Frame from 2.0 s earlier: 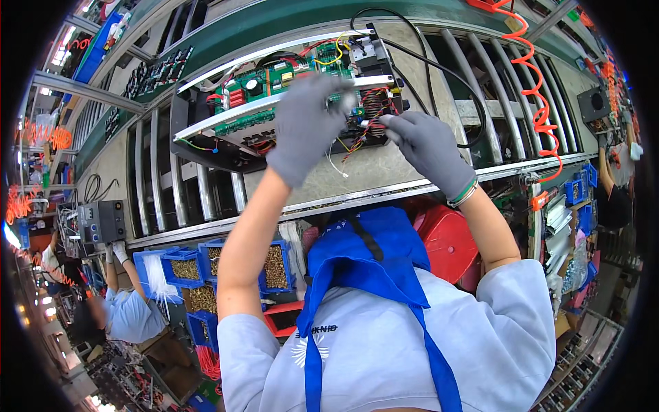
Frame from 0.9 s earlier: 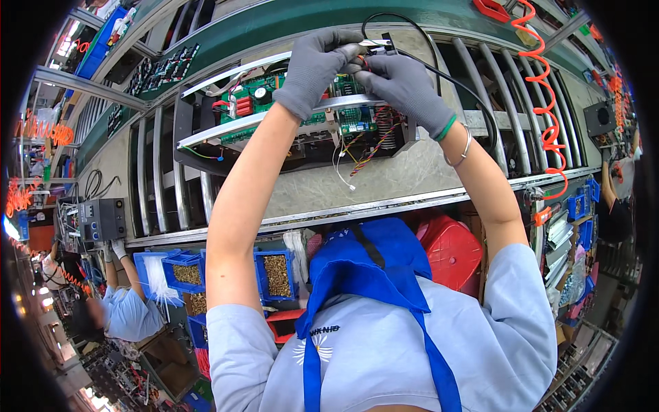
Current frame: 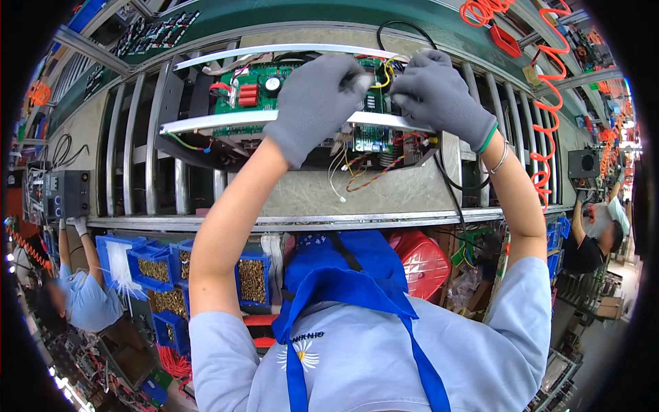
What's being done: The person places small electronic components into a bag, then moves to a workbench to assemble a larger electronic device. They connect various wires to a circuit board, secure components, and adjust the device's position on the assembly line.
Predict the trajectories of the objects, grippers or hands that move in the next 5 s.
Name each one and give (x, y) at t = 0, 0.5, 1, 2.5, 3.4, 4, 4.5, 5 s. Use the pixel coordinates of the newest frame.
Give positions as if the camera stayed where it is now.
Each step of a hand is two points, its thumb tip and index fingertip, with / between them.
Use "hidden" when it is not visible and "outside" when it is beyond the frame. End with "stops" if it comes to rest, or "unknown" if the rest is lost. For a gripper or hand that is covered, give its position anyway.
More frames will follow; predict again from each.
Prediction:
yellow and black twisted lead with connector: (352, 168) (352, 168) (352, 168) (352, 168) (370, 153) (383, 123) (397, 91) (397, 94)
left hand: (363, 83)/(353, 80) (356, 94)/(345, 87) (357, 93)/(345, 89) (358, 90)/(347, 87) (374, 161)/(375, 161) (390, 147)/(387, 146) (365, 188)/(363, 171) (383, 88)/(385, 73)
right hand: (399, 100)/(399, 94) (401, 109)/(411, 105) (400, 104)/(411, 102) (404, 110)/(409, 109) (413, 110)/(404, 104) (404, 113)/(400, 109) (413, 99)/(407, 86) (413, 107)/(402, 94)

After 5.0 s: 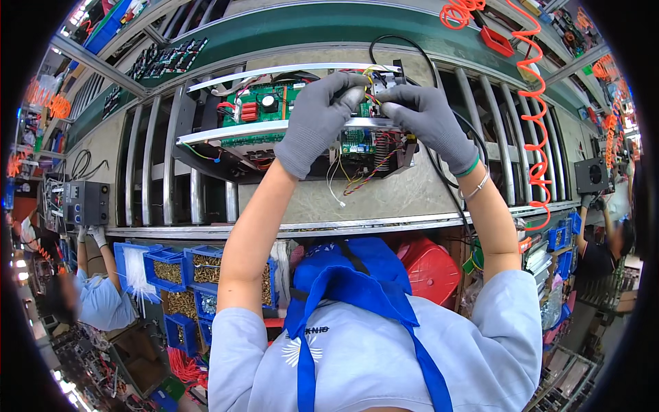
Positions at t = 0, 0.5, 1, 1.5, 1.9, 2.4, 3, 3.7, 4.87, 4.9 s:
red and black twisted wire: (369, 176) (369, 176) (369, 176) (369, 176) (369, 176) (369, 176) (369, 176) (369, 176) (372, 196) (372, 196)
yellow and black twisted lead with connector: (372, 98) (372, 100) (380, 108) hidden hidden hidden hidden hidden (388, 105) (388, 105)
left hand: (360, 94)/(362, 82) (365, 102)/(366, 92) (325, 101)/(319, 92) (332, 103)/(326, 95) (333, 103)/(327, 96) (333, 104)/(328, 96) (336, 106)/(329, 101) (335, 104)/(327, 96) (344, 201)/(348, 205) (349, 196)/(354, 200)
right hand: (389, 108)/(380, 99) (379, 101)/(377, 101) (385, 107)/(392, 104) (385, 107)/(393, 103) (382, 105)/(395, 101) (380, 107)/(396, 104) (387, 108)/(403, 104) (381, 110)/(394, 108) (379, 199)/(383, 187) (381, 199)/(386, 189)

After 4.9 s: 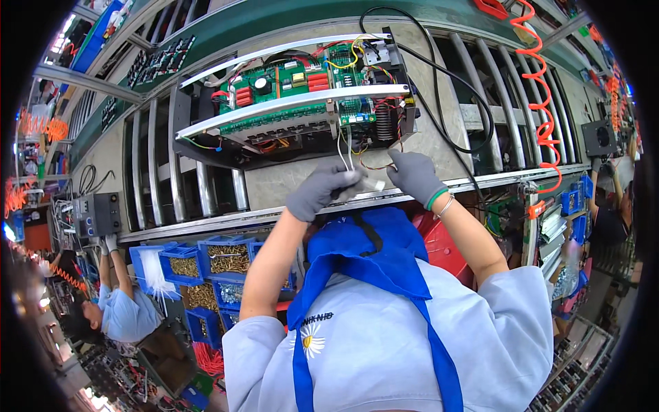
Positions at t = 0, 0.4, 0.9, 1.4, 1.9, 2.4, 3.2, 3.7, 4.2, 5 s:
white two-lead wire with connector: (345, 154) (351, 123) (360, 80) (368, 37) (368, 48) (364, 60) (365, 61) hidden hidden hidden
red and black twisted wire: (379, 167) (381, 150) stops
left hand: (354, 169)/(360, 172) (365, 112)/(374, 104) (371, 89)/(386, 81) (364, 110)/(376, 103) (358, 58)/(333, 22) (363, 64)/(336, 35) (353, 54)/(343, 31) (358, 53)/(345, 31) (358, 53)/(345, 34) (355, 95)/(351, 71)
right hand: (388, 169)/(393, 159) (403, 169)/(398, 158) (397, 75)/(388, 70) (391, 42)/(389, 36) (372, 45)/(365, 36) (373, 63)/(375, 59) (376, 64)/(378, 61) (375, 68)/(376, 62) (378, 70)/(374, 67) (381, 61)/(372, 55)

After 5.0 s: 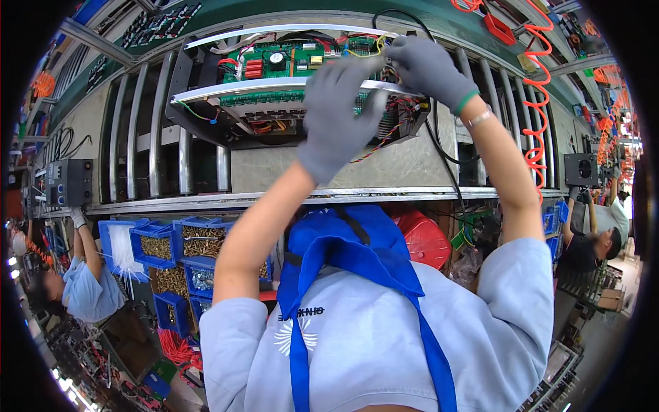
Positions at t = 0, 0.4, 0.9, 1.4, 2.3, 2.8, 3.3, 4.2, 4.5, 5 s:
red and black twisted wire: (375, 149) (392, 144) (383, 135) (383, 134) (372, 157) (377, 148) (386, 120) stops
left hand: (374, 90)/(376, 65) (384, 172)/(385, 158) (356, 114)/(364, 111) (351, 116)/(355, 108) (365, 144)/(367, 132) (373, 138)/(371, 121) (378, 122)/(377, 105) (389, 146)/(378, 106) stops
right hand: (399, 61)/(390, 54) (426, 152)/(421, 138) (413, 174)/(407, 162) (410, 166)/(403, 150) (379, 144)/(378, 135) (388, 139)/(388, 133) (391, 111)/(393, 107) (392, 111)/(396, 110) (390, 108)/(394, 108) (390, 106)/(392, 104)

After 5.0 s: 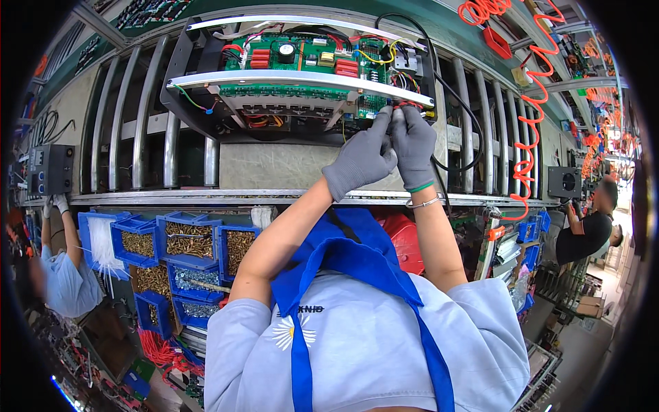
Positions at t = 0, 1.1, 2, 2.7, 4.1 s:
red and black twisted wire: (391, 124) (372, 156) (366, 172) (374, 161) (374, 161)
left hand: (389, 152)/(383, 107) (318, 49)/(316, 41) (316, 54)/(311, 54) (352, 140)/(350, 130) (389, 92)/(395, 94)
right hand: (395, 111)/(397, 109) (399, 114)/(403, 113) (383, 159)/(371, 143) (407, 162)/(409, 134) (392, 115)/(390, 116)

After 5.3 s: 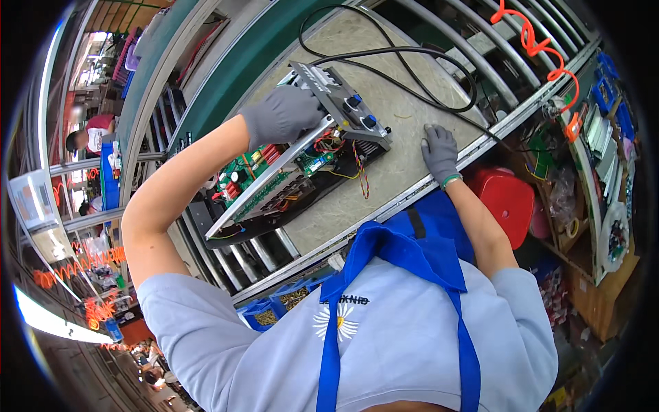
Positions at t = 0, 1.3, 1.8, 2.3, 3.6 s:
left hand: (309, 126)/(312, 121) (304, 142)/(312, 133) stops

